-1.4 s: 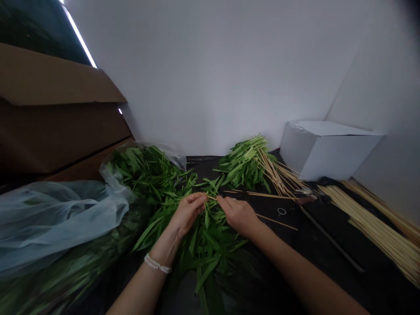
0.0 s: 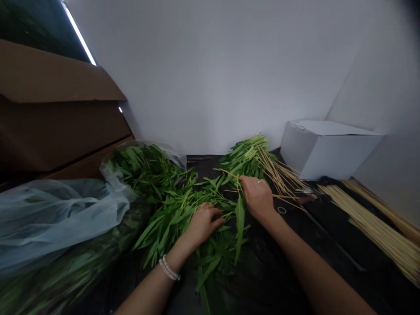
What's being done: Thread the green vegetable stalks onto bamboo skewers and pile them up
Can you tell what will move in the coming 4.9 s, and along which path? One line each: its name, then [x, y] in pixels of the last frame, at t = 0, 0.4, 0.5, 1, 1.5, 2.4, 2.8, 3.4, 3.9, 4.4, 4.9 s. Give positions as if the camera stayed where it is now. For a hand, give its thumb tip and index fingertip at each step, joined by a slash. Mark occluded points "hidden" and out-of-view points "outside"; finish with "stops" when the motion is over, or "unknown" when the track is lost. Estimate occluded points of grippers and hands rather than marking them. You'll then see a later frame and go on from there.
bamboo skewer: [259, 189] [257, 188] [256, 191] [254, 200] [254, 200] [254, 202] [254, 203] [252, 208] [265, 192] [263, 193] [265, 189]
leafy green stalk: [240, 212] [238, 214] [235, 218] [223, 227] [223, 227] [223, 228] [223, 227] [220, 230] [241, 209] [232, 207] [240, 208]
leafy green stalk: [207, 230] [199, 223] [198, 220] [197, 223] [197, 223] [198, 224] [198, 224] [203, 225] [224, 188] [221, 187] [226, 182]
leafy green stalk: hidden hidden hidden hidden hidden hidden hidden hidden hidden [214, 242] [200, 219]
left hand: [224, 220]/[224, 219] [210, 196]/[209, 195] [206, 193]/[205, 191] [204, 192]/[207, 189] [206, 194]/[207, 189] [202, 193]/[203, 188] [203, 194]/[205, 190] [212, 199]/[212, 198] [221, 204]/[220, 202] [236, 237]/[238, 235] [207, 194]/[205, 186]
right hand: [244, 183]/[239, 180] [242, 186]/[236, 181] [240, 188]/[233, 183] [233, 199]/[224, 193] [233, 200]/[224, 193] [232, 201]/[222, 194] [231, 201]/[222, 194] [226, 204]/[220, 198] [249, 183]/[243, 175] [246, 183]/[241, 176] [251, 181]/[245, 173]

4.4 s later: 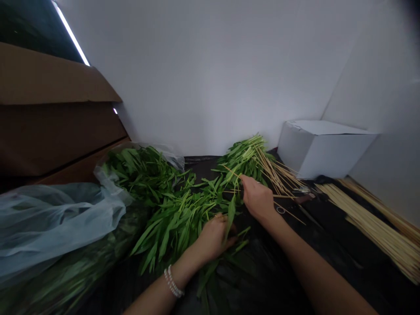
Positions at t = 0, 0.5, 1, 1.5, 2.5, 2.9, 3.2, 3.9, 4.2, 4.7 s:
bamboo skewer: [262, 193] [264, 190] [252, 202] [252, 203] [250, 207] [248, 209] [250, 201] [263, 194] [258, 190] [250, 204]
leafy green stalk: [232, 208] [239, 209] [225, 224] [223, 224] [221, 228] [220, 228] [222, 219] [234, 209] [237, 214] [221, 228]
leafy green stalk: [220, 188] [225, 184] [208, 218] [208, 218] [208, 221] [208, 222] hidden hidden hidden hidden
leafy green stalk: [214, 245] [199, 222] [197, 224] [197, 224] [197, 226] [199, 227] [206, 216] [221, 187] [223, 186] [206, 218]
leafy green stalk: hidden hidden hidden hidden hidden hidden hidden [204, 244] [189, 229] [192, 227]
left hand: [236, 239]/[238, 237] [205, 196]/[204, 188] [203, 193]/[202, 192] [203, 194]/[203, 189] [205, 196]/[205, 193] [208, 199]/[207, 197] [208, 196]/[206, 191] [232, 231]/[234, 232] [198, 192]/[197, 189] [197, 190]/[195, 189]
right hand: [245, 184]/[240, 177] [250, 182]/[244, 174] [231, 201]/[221, 195] [230, 202]/[221, 194] [229, 204]/[219, 197] [226, 204]/[218, 198] [234, 195]/[227, 188] [248, 183]/[243, 175] [246, 184]/[240, 177] [230, 202]/[220, 195]

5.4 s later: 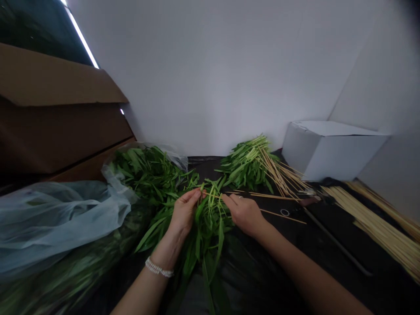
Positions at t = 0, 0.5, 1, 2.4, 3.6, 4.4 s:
bamboo skewer: [255, 207] [255, 209] [253, 209] [273, 186] [250, 202] [254, 206]
leafy green stalk: [221, 230] [221, 230] [221, 231] [261, 214] [225, 229] [223, 230]
leafy green stalk: [197, 227] [199, 226] [200, 228] [240, 195] [207, 223] [207, 224]
leafy green stalk: hidden hidden hidden [203, 243] [197, 229] [199, 229]
left hand: [203, 192]/[202, 189] [205, 194]/[204, 193] [209, 196]/[207, 196] [218, 228]/[217, 225] [203, 193]/[202, 189] [204, 195]/[201, 187]
right hand: [231, 205]/[222, 197] [231, 204]/[222, 197] [230, 205]/[221, 198] [259, 181]/[252, 174] [233, 202]/[224, 196] [232, 205]/[223, 197]

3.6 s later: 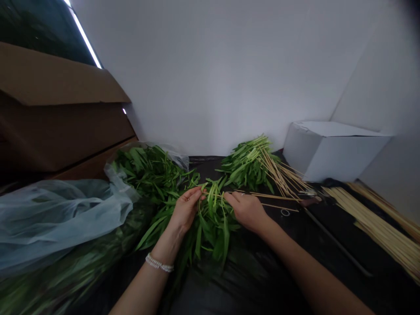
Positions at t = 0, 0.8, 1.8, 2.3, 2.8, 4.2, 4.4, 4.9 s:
bamboo skewer: [251, 201] [254, 206] [255, 209] [253, 211] [253, 212] [275, 171] [275, 166] hidden
left hand: [204, 192]/[203, 188] [204, 194]/[202, 186] [205, 192]/[204, 188] [207, 194]/[206, 192] [209, 194]/[209, 195] [209, 198]/[211, 192] stops
right hand: [234, 201]/[225, 195] [233, 204]/[223, 197] [232, 206]/[223, 197] [231, 207]/[223, 199] [230, 206]/[222, 198] [279, 180]/[273, 170] [283, 179]/[277, 166] [260, 189]/[257, 192]

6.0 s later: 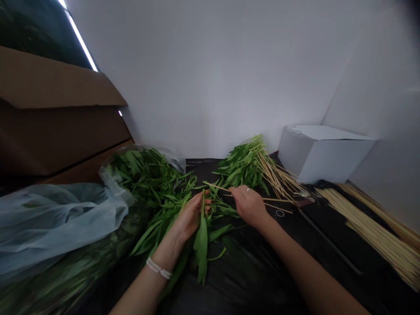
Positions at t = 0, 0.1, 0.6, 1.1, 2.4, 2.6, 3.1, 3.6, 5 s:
bamboo skewer: [251, 199] [253, 200] [251, 205] [250, 205] [247, 209] [245, 211] [252, 196] [252, 197] [249, 206]
leafy green stalk: [202, 233] [204, 232] [200, 232] [199, 232] [204, 234] [206, 235] [230, 216] [228, 214] [225, 230]
left hand: [205, 198]/[208, 192] [204, 195]/[207, 193] [199, 193]/[200, 190] [199, 194]/[199, 190] [208, 201]/[207, 198] [212, 204]/[211, 202] [206, 200]/[208, 199] [208, 216]/[211, 214] [199, 193]/[199, 187]
right hand: [236, 195]/[229, 190] [234, 196]/[228, 190] [231, 201]/[222, 194] [231, 202]/[222, 195] [226, 205]/[219, 199] [224, 207]/[218, 201] [239, 191]/[236, 191] [239, 192]/[236, 191] [231, 202]/[222, 196]

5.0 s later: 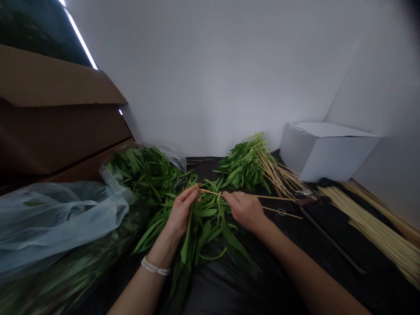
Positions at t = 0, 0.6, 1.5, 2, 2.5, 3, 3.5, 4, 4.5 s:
bamboo skewer: [250, 204] [250, 204] [252, 206] [251, 208] [249, 210] [263, 186] [258, 186] [249, 193] [250, 202]
leafy green stalk: [226, 228] [225, 229] [226, 230] [224, 231] [225, 231] [249, 203] [231, 211] [220, 229] [207, 229]
leafy green stalk: [188, 230] [190, 230] [190, 232] [191, 233] [194, 235] [221, 202] [215, 197] [210, 220] [202, 218]
left hand: [200, 192]/[199, 185] [200, 192]/[199, 187] [201, 193]/[200, 189] [203, 194]/[201, 194] [212, 200]/[211, 200] [211, 204]/[215, 200] [209, 211]/[212, 213] [196, 190]/[196, 188] [202, 194]/[199, 185]
right hand: [231, 200]/[223, 194] [230, 200]/[223, 194] [230, 202]/[222, 196] [229, 203]/[221, 197] [224, 205]/[220, 200] [254, 180]/[249, 177] [251, 182]/[246, 179] [238, 194]/[231, 190] [232, 200]/[225, 195]

